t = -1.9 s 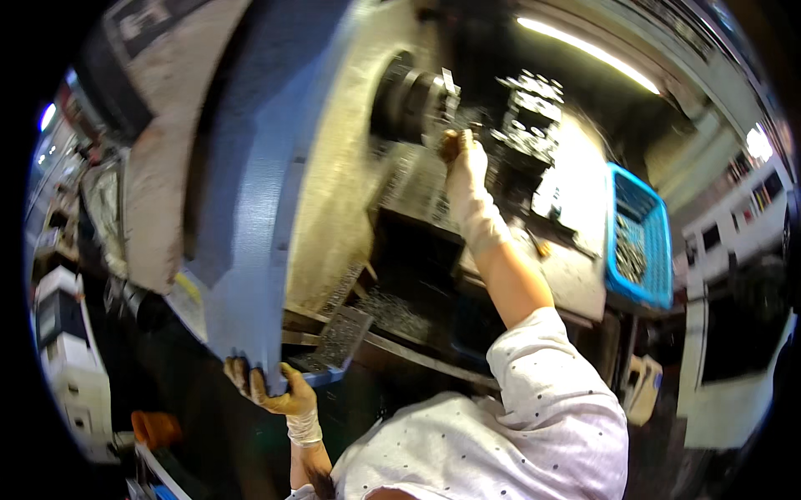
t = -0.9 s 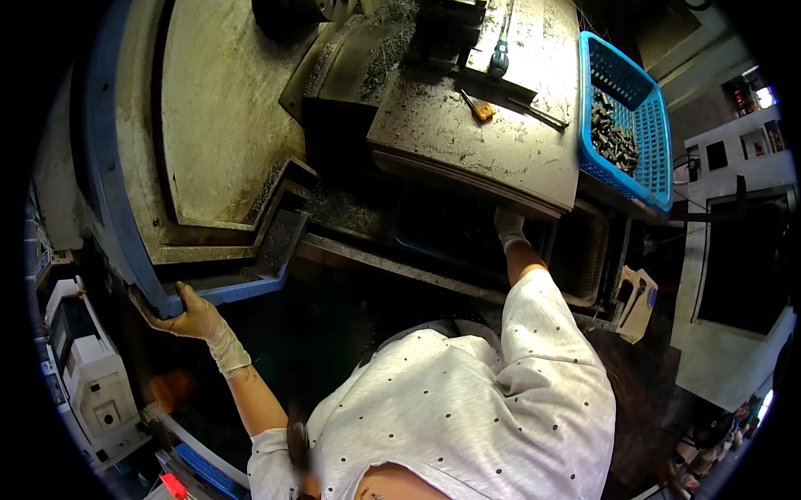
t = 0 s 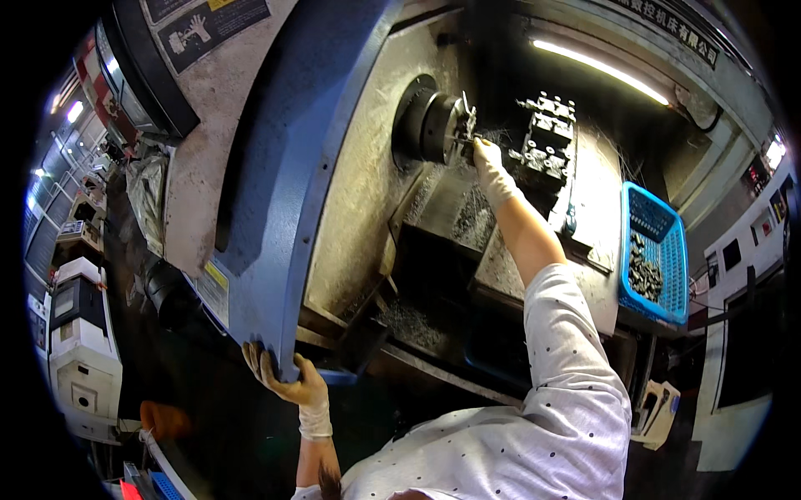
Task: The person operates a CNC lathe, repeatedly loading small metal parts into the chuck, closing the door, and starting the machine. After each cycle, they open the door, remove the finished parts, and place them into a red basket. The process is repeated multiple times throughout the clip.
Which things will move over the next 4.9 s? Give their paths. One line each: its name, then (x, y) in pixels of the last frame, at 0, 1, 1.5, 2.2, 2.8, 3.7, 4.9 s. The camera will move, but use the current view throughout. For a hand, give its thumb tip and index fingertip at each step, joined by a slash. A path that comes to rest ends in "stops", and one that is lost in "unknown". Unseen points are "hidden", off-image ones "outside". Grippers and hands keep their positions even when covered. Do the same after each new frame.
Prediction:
plain blue sliding lathe door: (290, 181) (309, 184) (311, 179) (312, 187) stops
green-handled screwdriver: (571, 215) hidden hidden hidden (567, 199) (523, 84) (556, 85)
small metal blank: (471, 141) (469, 101) (465, 107) (461, 106) (469, 123) stops
left hand: (285, 355)/(260, 351) (296, 357)/(273, 348) (299, 361)/(275, 352) (194, 201)/(142, 172) (179, 197)/(148, 169) (162, 247)/(152, 224) (185, 213)/(145, 185)
right hand: (474, 132)/(469, 137) (480, 103)/(484, 104) (465, 104)/(467, 102) (465, 106)/(471, 110) (535, 202)/(546, 193) (531, 93)/(532, 92) (560, 98)/(564, 91)

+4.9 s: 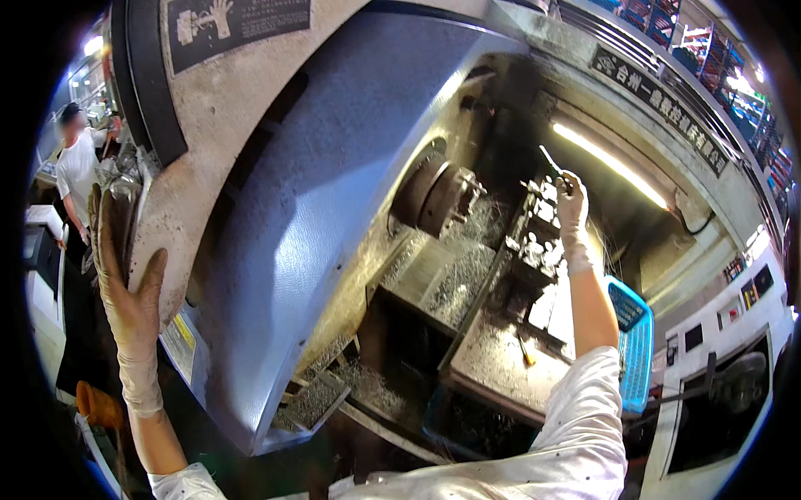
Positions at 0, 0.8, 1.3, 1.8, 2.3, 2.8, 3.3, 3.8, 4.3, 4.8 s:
plain blue sliding lathe door: (307, 231) (307, 231) (327, 304) (326, 353) hidden hidden hidden hidden hidden hidden
green-handled screwdriver: (558, 171) (550, 322) (550, 322) hidden hidden hidden hidden hidden hidden hidden
left hand: (147, 249)/(106, 202) (173, 393)/(105, 381) unknown
right hand: (558, 184)/(562, 177) (308, 459)/(308, 422) (376, 414)/(359, 415) (284, 401)/(279, 394) unknown

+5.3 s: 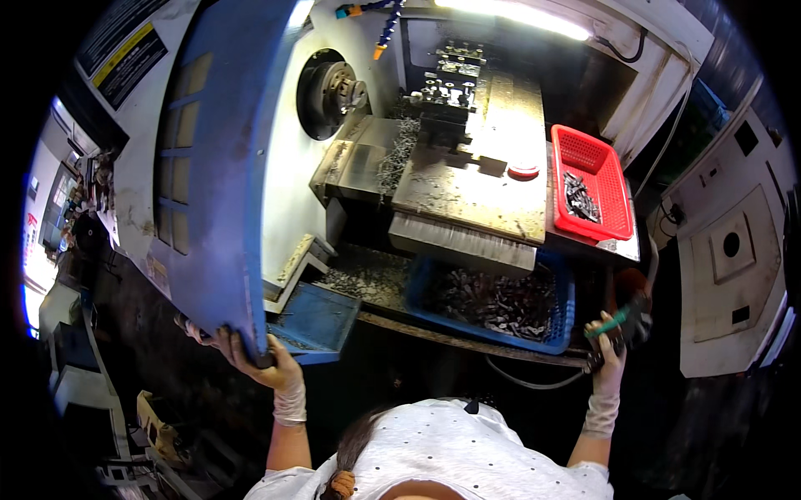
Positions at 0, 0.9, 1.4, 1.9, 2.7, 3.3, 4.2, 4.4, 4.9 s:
blue sliding lathe door with windows: (225, 187) (239, 174) (245, 175) (235, 178) (230, 179) (195, 198) (214, 182) (217, 170) (227, 170)
air blow gun with hose: (613, 330) (447, 189) (368, 136) (396, 129) (426, 167) hidden hidden hidden hidden
small metal blank: hidden hidden hidden hidden hidden (531, 296) (373, 152) (371, 120) hidden
left hand: (262, 337)/(231, 332) (286, 333)/(264, 325) (286, 334)/(265, 326) (283, 334)/(258, 329) (266, 332)/(237, 326) (236, 332)/(201, 331) (255, 338)/(218, 340) (259, 342)/(223, 348) (268, 355)/(237, 359)
right hand: (596, 340)/(603, 315) (341, 137)/(339, 140) (341, 140)/(337, 142) (366, 138)/(373, 140) (426, 158)/(419, 162) (536, 300)/(540, 291) (395, 175)/(387, 186) (373, 108)/(362, 115) (365, 103)/(353, 115)

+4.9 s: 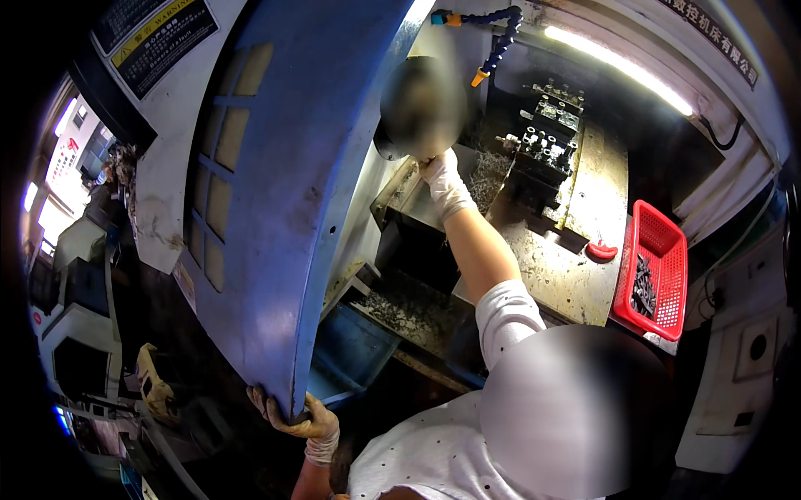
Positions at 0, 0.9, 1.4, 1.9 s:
left hand: (296, 394)/(263, 398) (160, 322)/(125, 312) (131, 180)/(128, 156) (188, 190)/(142, 177)
right hand: (447, 128)/(432, 139) (454, 141)/(470, 130) (445, 148)/(464, 135) (456, 150)/(480, 132)

